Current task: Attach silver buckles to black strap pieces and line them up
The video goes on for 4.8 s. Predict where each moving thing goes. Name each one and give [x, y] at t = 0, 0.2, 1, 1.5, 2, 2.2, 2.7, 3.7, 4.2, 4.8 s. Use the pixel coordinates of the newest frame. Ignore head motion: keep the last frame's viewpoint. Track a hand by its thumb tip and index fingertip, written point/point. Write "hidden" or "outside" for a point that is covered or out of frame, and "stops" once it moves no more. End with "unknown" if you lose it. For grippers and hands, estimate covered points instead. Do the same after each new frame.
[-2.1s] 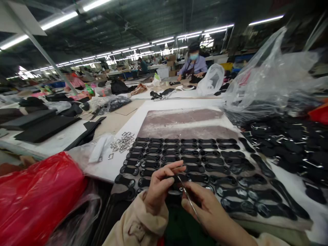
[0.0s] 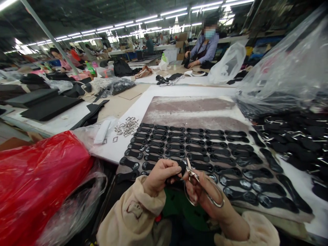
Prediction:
silver scissors: [197, 182] [196, 185] [192, 192] [191, 191] [193, 190] [192, 192] [190, 195] [188, 199] [200, 188] [199, 176]
black strap piece: [181, 168] [180, 169] [175, 174] [176, 175] [177, 176] [176, 177] [175, 179] [176, 181] [183, 186] [179, 174]
left hand: [182, 168]/[180, 177] [181, 168]/[178, 177] [173, 173]/[168, 181] [175, 174]/[171, 182] [176, 175]/[171, 184] [177, 177]/[170, 184] [175, 183]/[168, 188] [175, 186]/[169, 190] [179, 185]/[172, 191] [181, 163]/[184, 165]
right hand: [199, 172]/[185, 179] [194, 176]/[186, 183] [189, 185]/[182, 194] [189, 186]/[179, 190] [194, 183]/[180, 191] [192, 185]/[179, 192] [187, 191]/[176, 196] [183, 193]/[177, 201] [193, 179]/[189, 191] [183, 175]/[188, 171]

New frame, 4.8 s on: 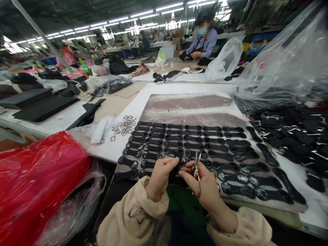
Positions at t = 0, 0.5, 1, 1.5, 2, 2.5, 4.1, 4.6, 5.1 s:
silver scissors: [197, 172] [203, 169] [206, 168] [206, 169] [210, 168] [211, 169] [280, 173] outside outside
black strap piece: [177, 171] [187, 164] [189, 166] [187, 168] [190, 165] [187, 166] [182, 173] [199, 188] [188, 190]
left hand: [179, 160]/[183, 162] [170, 153]/[170, 163] [178, 163]/[182, 158] [185, 167]/[180, 171] [180, 162]/[177, 167] [178, 159]/[176, 161] [184, 168]/[182, 168] [196, 180]/[190, 180] [199, 195]/[193, 194]
right hand: [181, 172]/[187, 167] [190, 169]/[194, 168] [195, 165]/[198, 164] [195, 164]/[199, 162] [200, 163]/[204, 163] [197, 169]/[200, 168] [258, 172]/[270, 166] outside unknown

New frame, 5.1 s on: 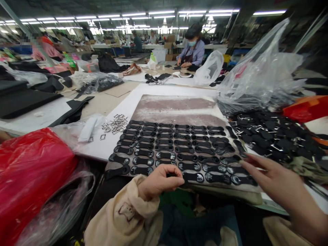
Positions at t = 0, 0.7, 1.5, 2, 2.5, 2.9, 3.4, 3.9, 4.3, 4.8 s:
silver scissors: [285, 177] [271, 175] stops
black strap piece: [177, 178] [192, 187] [221, 178] [221, 178] [220, 178] [221, 178] [218, 179] [222, 178] stops
black strap piece: hidden hidden hidden hidden hidden hidden hidden [200, 167] [200, 167] [209, 166]
left hand: [185, 182]/[181, 182] [188, 188]/[186, 193] [216, 176]/[212, 179] [214, 176]/[210, 178] [214, 176]/[210, 177] [210, 169]/[210, 168] [205, 179]/[212, 177] [206, 155]/[215, 161] [198, 154]/[207, 157] [206, 160]/[211, 156]

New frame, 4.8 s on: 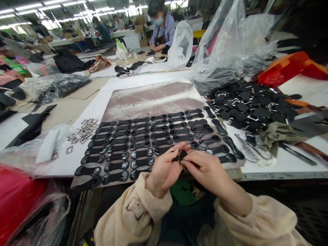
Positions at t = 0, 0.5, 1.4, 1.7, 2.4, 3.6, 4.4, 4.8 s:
black strap piece: [182, 156] [192, 161] [194, 155] [194, 155] [193, 154] hidden [198, 157] [198, 157]
black strap piece: hidden hidden hidden hidden hidden [184, 162] [186, 151] [194, 155]
left hand: [178, 150]/[184, 144] [190, 155]/[189, 156] [189, 154]/[186, 156] [189, 154]/[187, 156] [183, 153]/[188, 150] [176, 140]/[189, 140] [186, 149]/[186, 152] [192, 153]/[191, 154]
right hand: [186, 161]/[184, 166] [197, 155]/[197, 160] [201, 152]/[202, 156] [201, 153]/[202, 157] [205, 151]/[203, 149] [187, 159]/[181, 157] [224, 208]/[209, 207] [198, 156]/[197, 153]

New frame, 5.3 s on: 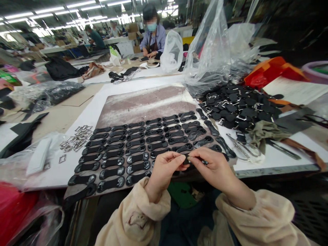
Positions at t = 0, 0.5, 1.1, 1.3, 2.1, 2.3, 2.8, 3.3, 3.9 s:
black strap piece: [187, 161] [185, 157] [184, 155] [183, 153] [182, 141] [182, 141] [181, 141] stops
left hand: [185, 156]/[185, 159] [179, 154]/[176, 156] [184, 155]/[183, 158] [185, 155]/[185, 157] [181, 147]/[177, 149] [179, 147]/[176, 149] [179, 148]/[175, 148] [168, 145]/[175, 143] [174, 154]/[178, 152]
right hand: [192, 157]/[190, 160] [193, 159]/[191, 160] [191, 153]/[188, 148] [186, 154]/[181, 146] [188, 143]/[186, 138] [187, 144]/[185, 139] [188, 145]/[185, 141] [187, 145]/[187, 142] [191, 150]/[181, 148]

